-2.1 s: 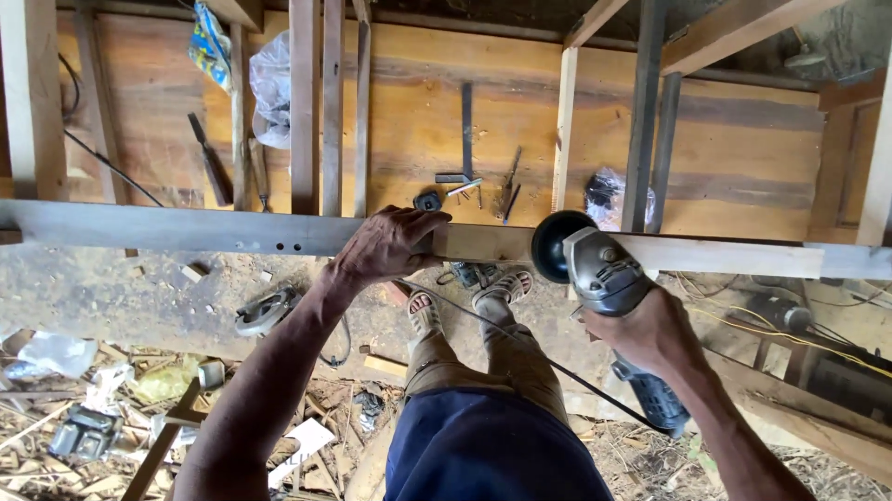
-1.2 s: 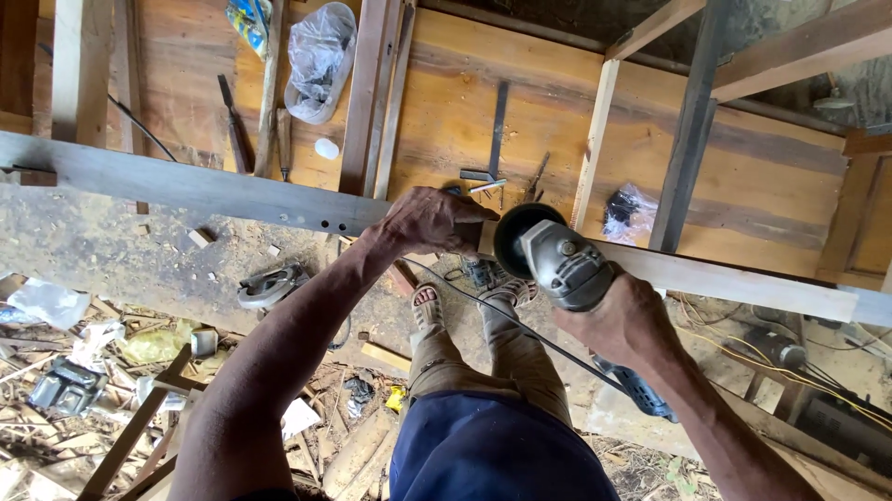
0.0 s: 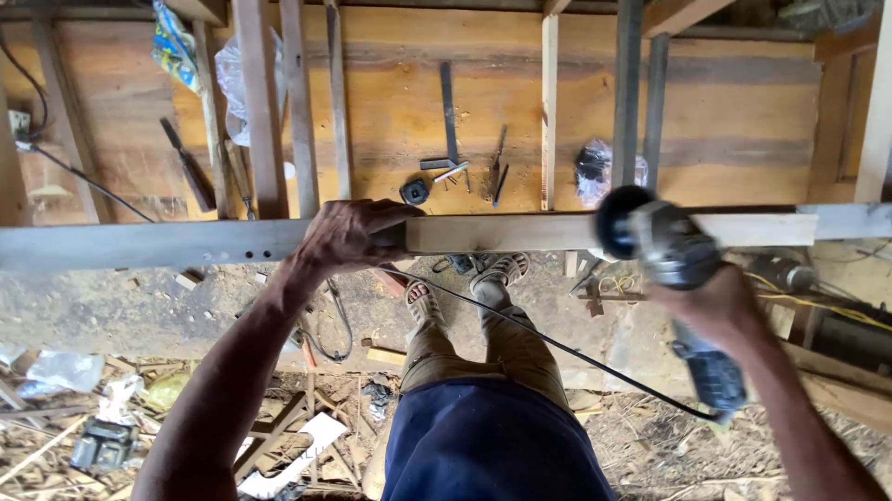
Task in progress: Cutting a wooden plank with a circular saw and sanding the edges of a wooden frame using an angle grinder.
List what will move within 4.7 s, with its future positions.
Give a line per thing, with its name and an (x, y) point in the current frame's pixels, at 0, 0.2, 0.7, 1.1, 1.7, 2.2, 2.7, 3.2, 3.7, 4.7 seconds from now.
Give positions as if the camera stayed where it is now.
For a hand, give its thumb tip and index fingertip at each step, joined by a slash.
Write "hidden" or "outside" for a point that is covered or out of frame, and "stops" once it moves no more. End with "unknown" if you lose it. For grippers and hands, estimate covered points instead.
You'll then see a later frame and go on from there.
corded angle grinder: (686, 285) (783, 304) (805, 363) (746, 357) (765, 312) (754, 295) (608, 298) (803, 327) (705, 333) (783, 334)
narrow wooden plank: (592, 232) (587, 232) (631, 233) (629, 238) (620, 236) (633, 234) (619, 232) (621, 231) (605, 231) (609, 225)
left hand: (411, 255)/(420, 211) (403, 253)/(414, 214) (482, 238)/(502, 216) (473, 252)/(465, 228) (472, 257)/(452, 242) (479, 251)/(458, 243) (460, 234)/(462, 224) (466, 237)/(461, 223) (470, 259)/(448, 235) (464, 256)/(467, 221)
right hand: (649, 298)/(659, 270) (746, 300)/(772, 264) (772, 361)/(787, 352) (708, 364)/(717, 349) (723, 322)/(727, 316) (715, 295)/(721, 292) (582, 312)/(605, 294) (761, 328)/(761, 315) (662, 337)/(684, 334) (730, 329)/(739, 318)

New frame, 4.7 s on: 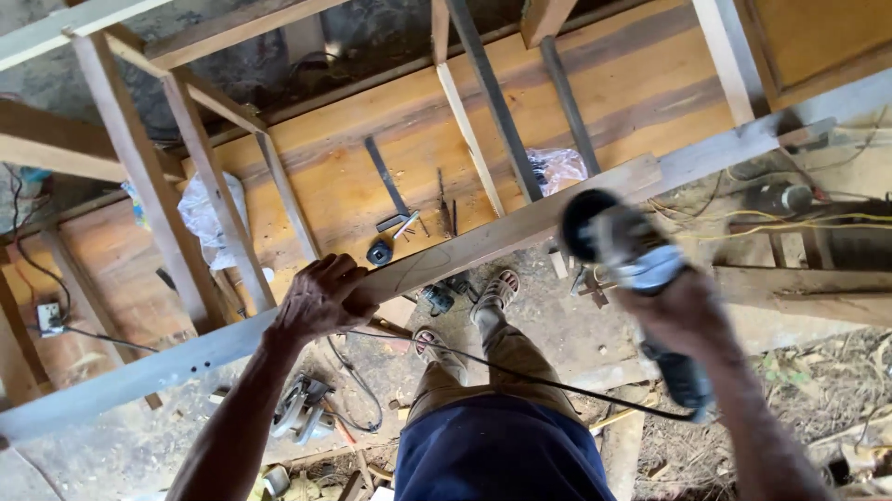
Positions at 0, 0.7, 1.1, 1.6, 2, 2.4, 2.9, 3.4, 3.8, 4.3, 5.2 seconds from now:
corded angle grinder: (652, 285) (536, 265) (506, 277) (484, 293) (680, 235) (627, 245) (429, 305) (724, 243) (698, 306) (459, 313) (625, 256)
narrow wooden plank: (495, 237) (470, 245) (458, 249) (463, 247) (488, 241) (476, 244) (464, 247) (476, 249) stops
left hand: (377, 308)/(367, 278) (356, 315)/(333, 287) (353, 314)/(331, 287) (353, 314)/(334, 287) (357, 316)/(330, 289) (353, 313)/(336, 287) (350, 313)/(328, 290) (358, 324)/(327, 289) (356, 322)/(345, 293) (345, 302)/(329, 288) (348, 303)/(326, 290)
right hand: (600, 298)/(620, 282) (502, 290)/(525, 274) (465, 301)/(496, 292) (455, 322)/(478, 300) (646, 241)/(657, 205) (589, 256)/(601, 237) (411, 330)/(441, 305) (679, 233)/(704, 225) (660, 314)/(678, 266) (449, 332)/(474, 303) (590, 266)/(601, 254)

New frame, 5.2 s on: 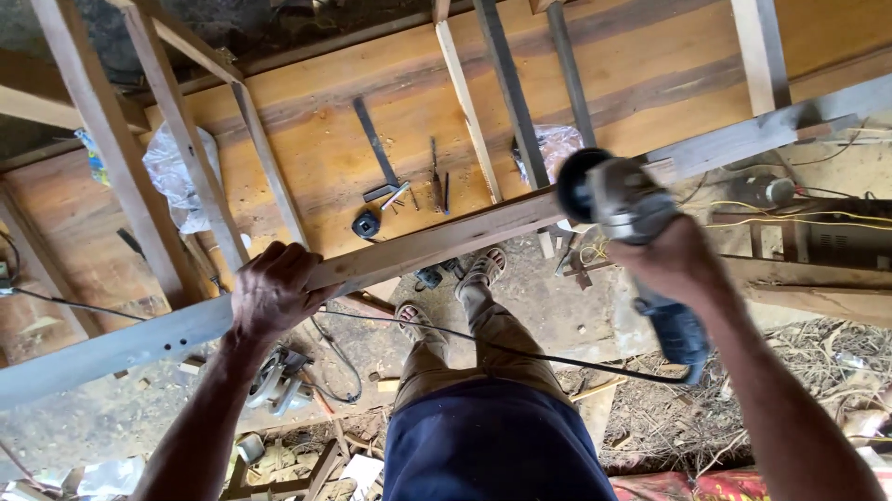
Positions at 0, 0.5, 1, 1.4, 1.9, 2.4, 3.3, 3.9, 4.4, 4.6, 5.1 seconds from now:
corded angle grinder: (644, 248) (454, 286) (736, 231) (566, 282) (636, 281) (642, 270) (749, 240) (725, 329) (723, 352) (719, 341) (710, 322)
narrow wooden plank: (488, 227) (481, 225) (498, 225) (479, 235) (492, 232) (492, 226) (531, 210) (524, 149) (363, 272) (381, 269) (387, 263)
left hand: (339, 281)/(316, 265) (340, 282)/(319, 262) (341, 282)/(321, 264) (340, 283)/(323, 263) (342, 289)/(323, 262) (350, 293)/(320, 276) (355, 285)/(322, 267) (516, 177)/(502, 147) (319, 267)/(318, 264) (334, 261)/(347, 273) (362, 292)/(363, 321)
right hand: (607, 255)/(618, 243) (444, 307)/(468, 283) (694, 237)/(707, 226) (535, 314)/(551, 306) (596, 288)/(616, 291) (589, 278)/(614, 274) (719, 243)/(732, 223) (699, 325)/(706, 322) (696, 355)/(703, 341) (695, 343)/(705, 334) (680, 329)/(695, 310)

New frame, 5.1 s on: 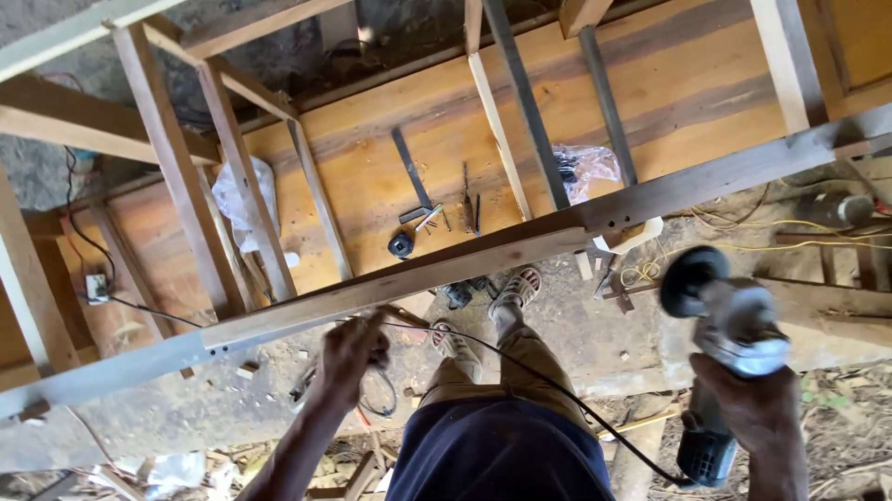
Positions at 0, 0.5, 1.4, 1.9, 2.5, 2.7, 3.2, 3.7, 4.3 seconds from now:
corded angle grinder: (728, 355) (476, 316) (590, 287) (500, 299) (614, 305) (594, 312) (629, 307) (489, 316) (473, 338)
left hand: (374, 311)/(375, 338) (351, 313)/(315, 300) (348, 307)/(319, 302) (349, 308)/(320, 301) (350, 305)/(319, 299) (361, 300)/(330, 294) (352, 311)/(310, 304) (352, 309)/(311, 299) (352, 310)/(332, 298)
right hand: (694, 361)/(713, 341) (462, 339)/(493, 322) (551, 300)/(573, 296) (460, 320)/(487, 312) (567, 311)/(587, 300) (550, 328)/(568, 307) (580, 314)/(604, 303) (469, 327)/(502, 312) (465, 365)/(494, 350)

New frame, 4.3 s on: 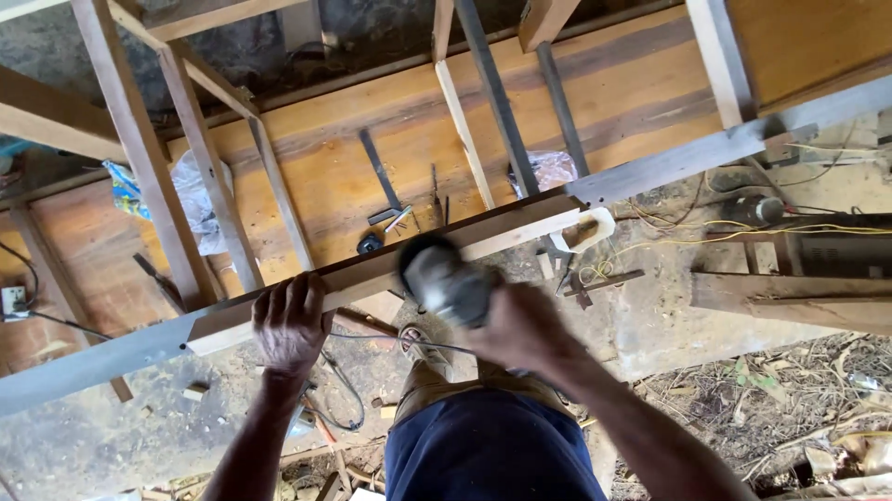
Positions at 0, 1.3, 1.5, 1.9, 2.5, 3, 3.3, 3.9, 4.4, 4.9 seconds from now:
corded angle grinder: (467, 306) (509, 298) (520, 288) (686, 272) (478, 300) (673, 273) (508, 301) (576, 268) (513, 288) (661, 246)
narrow wooden plank: (383, 276) (401, 259) (404, 258) (401, 260) (394, 265) (399, 260) stops
left hand: (338, 291)/(317, 279) (365, 290)/(344, 255) (367, 290)/(347, 253) (352, 297)/(352, 261) (357, 298)/(354, 279) (345, 289)/(351, 267) (352, 288)/(333, 264) (356, 285)/(326, 270) (355, 292)/(333, 274) (364, 289)/(330, 275)
right hand: (461, 332)/(487, 318) (487, 315)/(514, 299) (502, 302)/(521, 292) (647, 274)/(662, 277) (475, 324)/(495, 306) (639, 275)/(647, 272) (494, 316)/(516, 315) (534, 281)/(559, 274) (499, 307)/(519, 296) (631, 254)/(642, 244)

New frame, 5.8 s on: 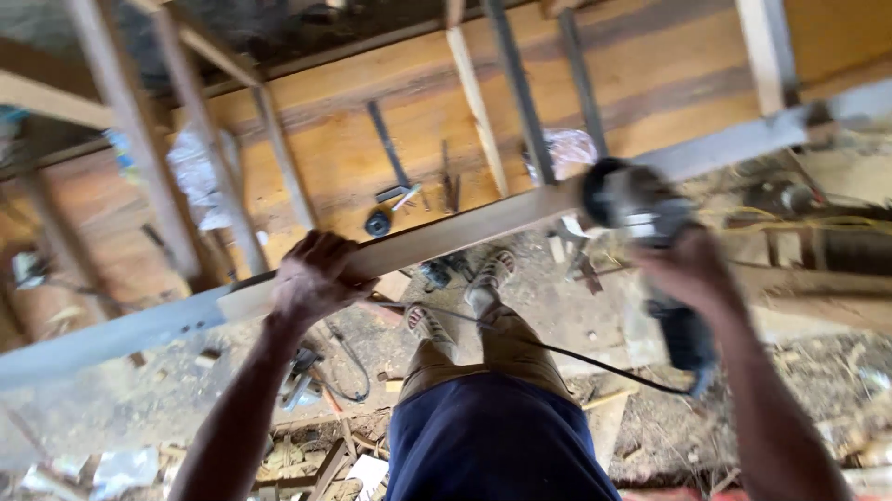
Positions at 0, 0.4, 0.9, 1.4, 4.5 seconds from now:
corded angle grinder: (658, 250) (625, 283) (425, 349) (380, 446) hidden
narrow wooden plank: (415, 245) (445, 238) (445, 238) (426, 243) (528, 220)
left hand: (375, 276)/(357, 252) (546, 412)/(550, 344) (432, 475)/(431, 393) (393, 481)/(371, 460) unknown
right hand: (627, 252)/(638, 247) (630, 278)/(607, 260) (440, 370)/(419, 338) (374, 292)/(335, 230) (611, 202)/(587, 216)

